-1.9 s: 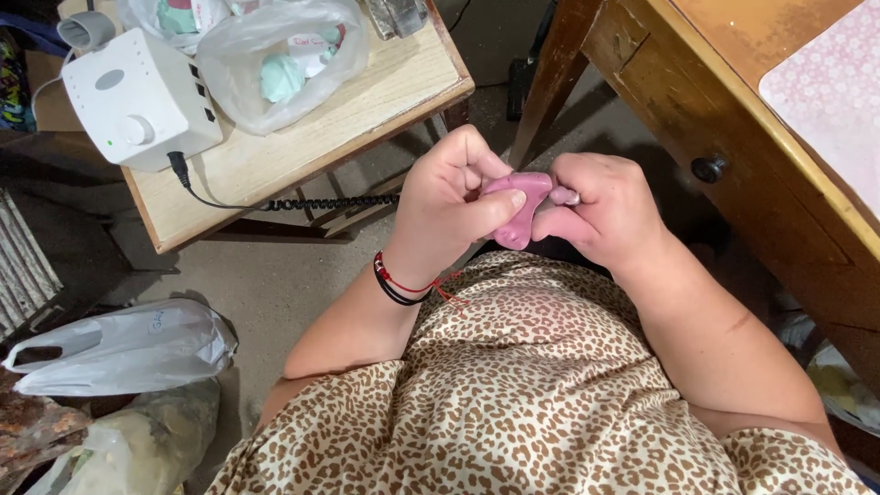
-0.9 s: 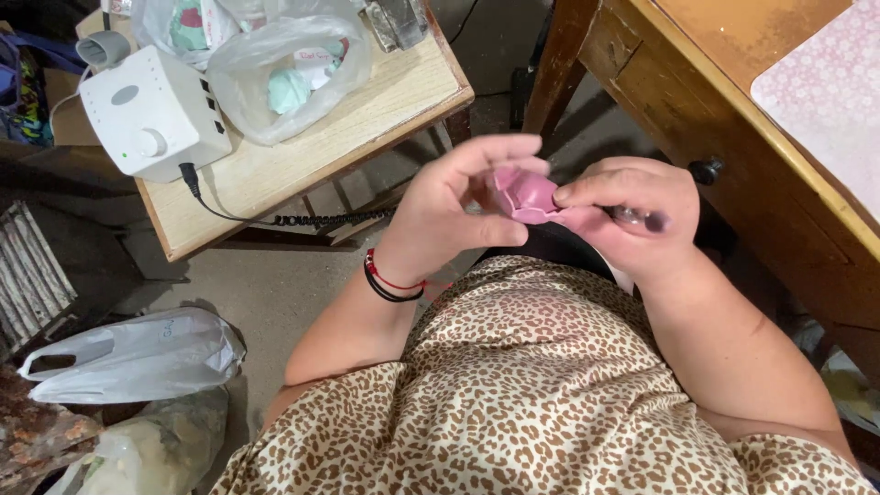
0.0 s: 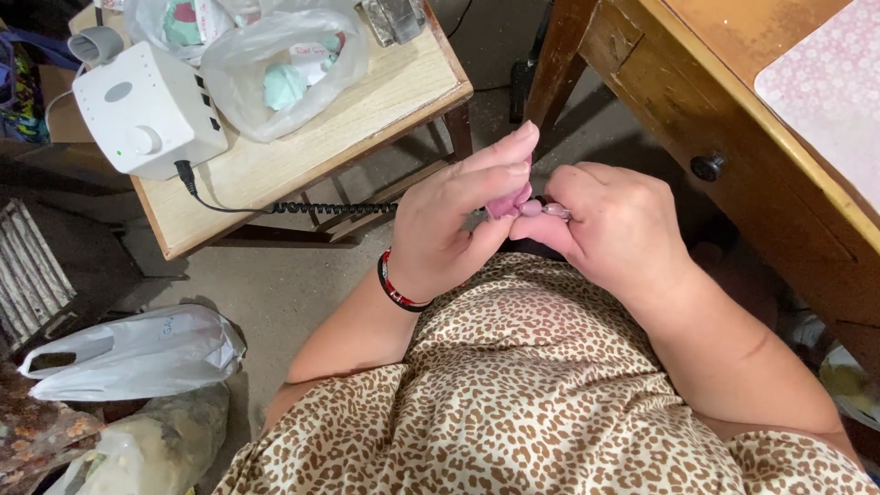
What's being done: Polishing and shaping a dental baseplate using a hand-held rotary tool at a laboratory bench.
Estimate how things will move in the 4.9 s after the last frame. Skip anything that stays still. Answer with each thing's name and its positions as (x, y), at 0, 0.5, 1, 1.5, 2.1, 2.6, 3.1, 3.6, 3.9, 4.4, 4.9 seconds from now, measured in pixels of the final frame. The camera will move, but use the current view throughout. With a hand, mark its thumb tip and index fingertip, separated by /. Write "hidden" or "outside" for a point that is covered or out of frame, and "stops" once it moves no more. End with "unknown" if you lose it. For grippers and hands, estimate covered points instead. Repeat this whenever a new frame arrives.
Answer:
pink full-palate dental baseplate: (506, 202) (509, 199) (516, 197) (510, 199) (518, 189) (517, 203) (519, 207) (525, 186) (521, 182) (500, 176) (495, 174)
corded rotary handpiece: (555, 210) (571, 198) (583, 180) (573, 185) (558, 208) (559, 211) (565, 195) (565, 206) (563, 208) (552, 204) (551, 199)
left hand: (502, 195)/(520, 177) (515, 214)/(527, 161) (509, 223)/(533, 157) (510, 228)/(533, 168) (519, 224)/(529, 130) (507, 242)/(543, 139) (516, 243)/(544, 154) (529, 230)/(527, 146) (529, 225)/(522, 153) (517, 217)/(496, 150) (513, 214)/(492, 149)
right hand: (511, 234)/(572, 216) (522, 237)/(578, 206) (529, 219)/(600, 194) (528, 227)/(597, 204) (534, 236)/(561, 216) (527, 243)/(559, 219) (523, 241)/(530, 209) (538, 242)/(568, 214) (533, 236)/(575, 211) (516, 227)/(570, 207) (514, 226)/(567, 205)

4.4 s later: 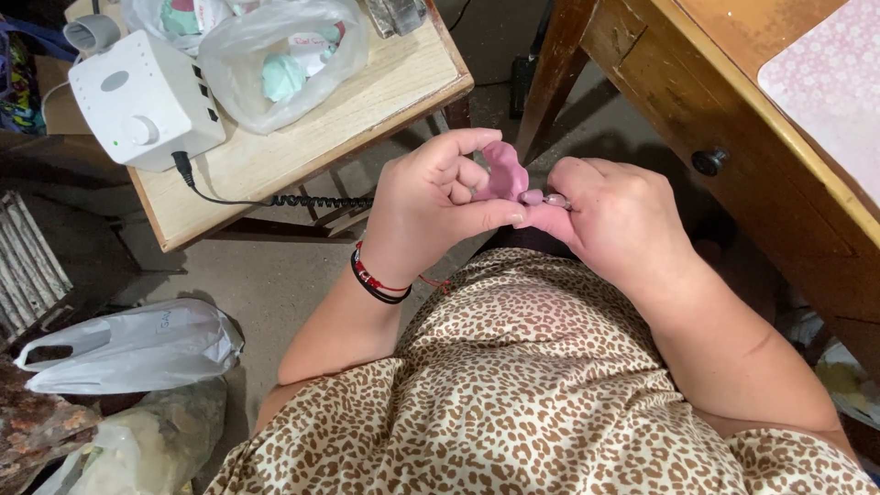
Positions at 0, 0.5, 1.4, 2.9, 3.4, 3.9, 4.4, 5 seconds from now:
pink full-palate dental baseplate: (505, 172) (499, 171) (313, 116) (276, 65) (257, 60) (263, 73) (309, 113) (405, 141)
corded rotary handpiece: (557, 201) (556, 196) (571, 148) (547, 151) (534, 167) (533, 174) (542, 175) (548, 173)
green upper dental cast: (283, 77) (283, 77) (283, 77) (269, 54) (260, 48) (268, 57) (315, 101) (408, 124)
left hand: (522, 214)/(501, 145) (517, 211)/(497, 144) (342, 116)/(323, 130) (260, 58)/(281, 57) (252, 74)/(242, 42) (279, 63)/(241, 49) (311, 113)/(297, 94) (408, 141)/(414, 104)
right hand: (520, 224)/(574, 204) (518, 223)/(572, 202) (538, 156)/(571, 161) (515, 162)/(559, 175) (497, 174)/(544, 184) (491, 182)/(524, 192) (499, 181)/(531, 195) (494, 189)/(499, 144)

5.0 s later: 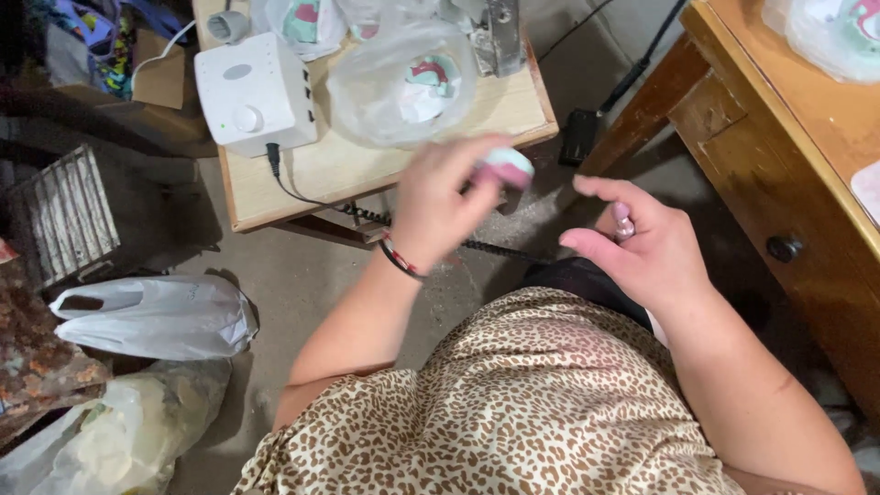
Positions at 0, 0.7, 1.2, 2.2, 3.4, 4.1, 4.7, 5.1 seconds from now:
pink full-palate dental baseplate: (503, 175) (584, 225) (399, 99) (383, 94) stops
corded rotary handpiece: (624, 228) (657, 242) (661, 233) (633, 241) (709, 245) (702, 263) (705, 261) (716, 252)
green upper dental cast: (506, 159) (586, 213) (400, 89) hidden (373, 109) stops
green horseshoe dental cast: (432, 73) (432, 73) (432, 73) (369, 120) (681, 219) (676, 252) (666, 278) (680, 261)
pink horseshoe dental baseplate: (430, 69) (430, 69) (430, 69) (363, 104) (669, 220) (661, 247) (659, 279) (666, 264)
left hand: (497, 173)/(514, 143) (577, 222)/(588, 197) (388, 95)/(389, 97) (383, 142)/(373, 107) (639, 246)/(637, 243) (647, 289)/(645, 247) (682, 228)/(707, 235) (667, 213)/(675, 217)
right hand: (567, 233)/(581, 192) (587, 242)/(604, 202) (602, 232)/(614, 184) (579, 243)/(581, 213) (672, 263)/(630, 228) (672, 293)/(630, 256) (679, 279)/(652, 297) (695, 270)/(648, 273)

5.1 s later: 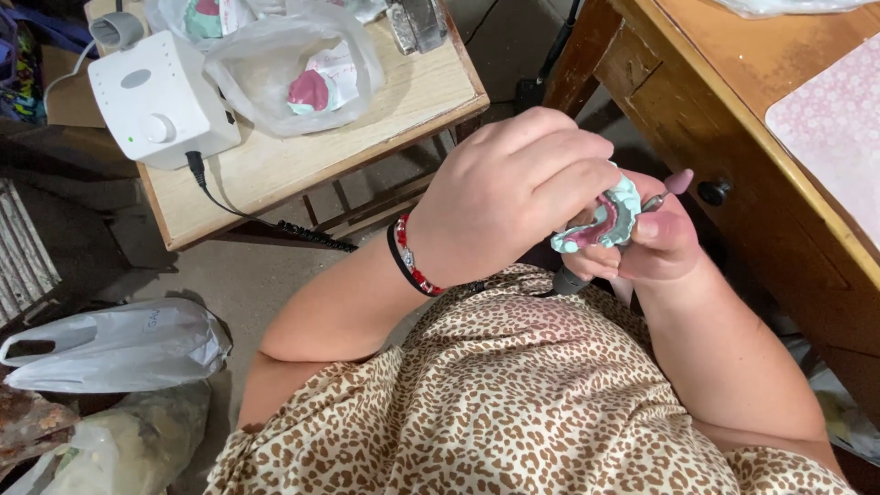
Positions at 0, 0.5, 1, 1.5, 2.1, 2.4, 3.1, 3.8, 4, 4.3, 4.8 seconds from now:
corded rotary handpiece: (650, 205) (624, 182) (546, 185) (597, 167) (578, 168) (591, 177) (638, 170) (621, 205) (610, 199) (585, 204) (586, 196)
green horseshoe dental cast: (605, 220) (569, 166) (341, 39) stops
pink horseshoe dental baseplate: (602, 224) (561, 293) (387, 174) (395, 78) (491, 198) (525, 211) (551, 160) (533, 175) (534, 175) (570, 209) (566, 208)
left hand: (597, 172)/(604, 176) (555, 266)/(574, 269) (374, 152)/(366, 135) (390, 66)/(393, 69) (494, 171)/(516, 171) (528, 183)/(524, 165) (563, 194)/(526, 125) (551, 196)/(543, 123) (545, 205)/(552, 131) (576, 242)/(593, 161) (586, 234)/(583, 167)
right hand: (632, 226)/(592, 235) (588, 189)/(559, 188) (514, 198)/(486, 159) (547, 165)/(547, 148) (522, 181)/(521, 160) (531, 194)/(534, 173) (576, 155)/(596, 152) (547, 191)/(556, 188) (565, 206)/(574, 196) (564, 212)/(569, 214) (567, 204)/(578, 217)

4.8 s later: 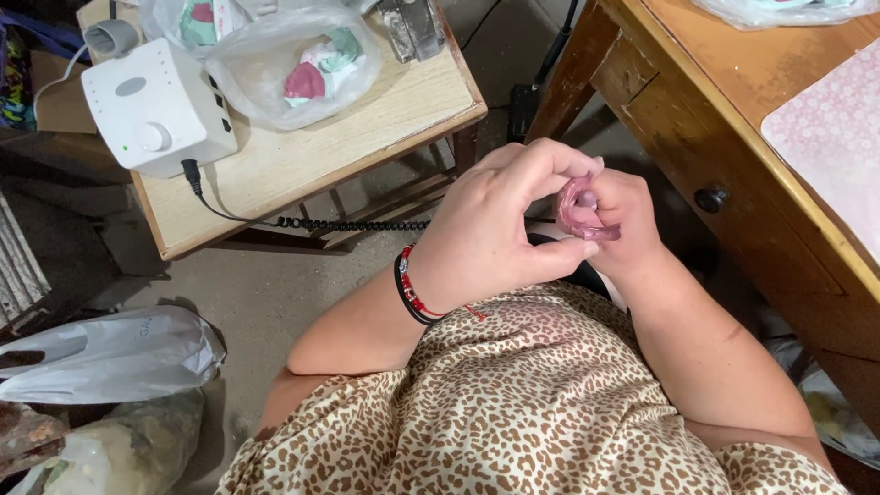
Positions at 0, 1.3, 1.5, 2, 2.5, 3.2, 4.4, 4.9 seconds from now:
pink horseshoe dental baseplate: (569, 214) (564, 208) (560, 208) (555, 206) (552, 203) (581, 222) (579, 226) (570, 226)
left hand: (589, 241)/(587, 175) (588, 240)/(583, 168) (583, 237)/(579, 167) (570, 232)/(571, 170) (562, 232)/(571, 170) (606, 250)/(605, 182) (601, 249)/(601, 199) (568, 229)/(607, 182)
right hand: (568, 210)/(579, 223) (554, 200)/(577, 225) (551, 201)/(565, 230) (551, 203)/(559, 201) (555, 209)/(558, 204) (588, 247)/(559, 232) (588, 233)/(583, 241) (593, 263)/(574, 247)

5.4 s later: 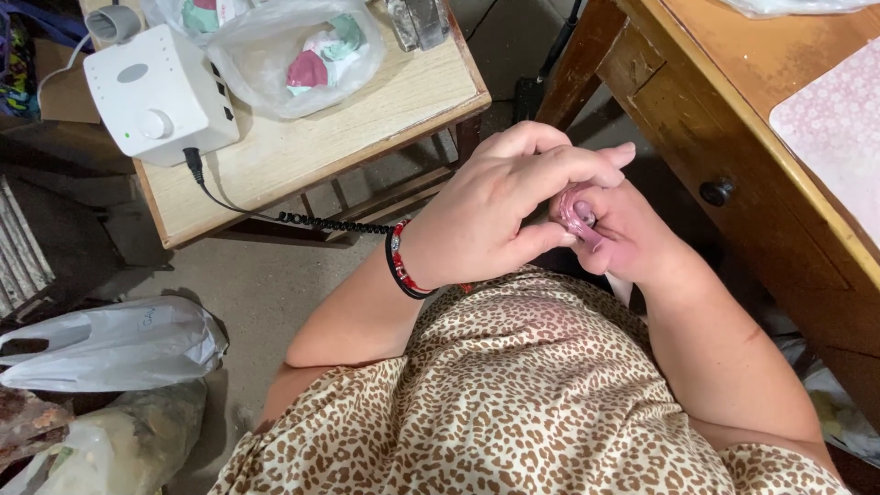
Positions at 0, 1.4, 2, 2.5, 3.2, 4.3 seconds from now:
corded rotary handpiece: (586, 213) (606, 203) (601, 198) (608, 205) (600, 217) (624, 210)
pink horseshoe dental baseplate: (573, 221) (577, 195) (579, 199) (579, 196) (585, 227) (582, 206)
left hand: (577, 227)/(611, 180) (562, 177)/(600, 153) (565, 183)/(603, 159) (558, 177)/(604, 157) (602, 230)/(621, 192) (573, 210)/(567, 204)
right hand: (599, 256)/(583, 234) (575, 220)/(583, 219) (578, 221)/(577, 218) (579, 220)/(588, 220) (587, 270)/(576, 214) (568, 218)/(575, 211)

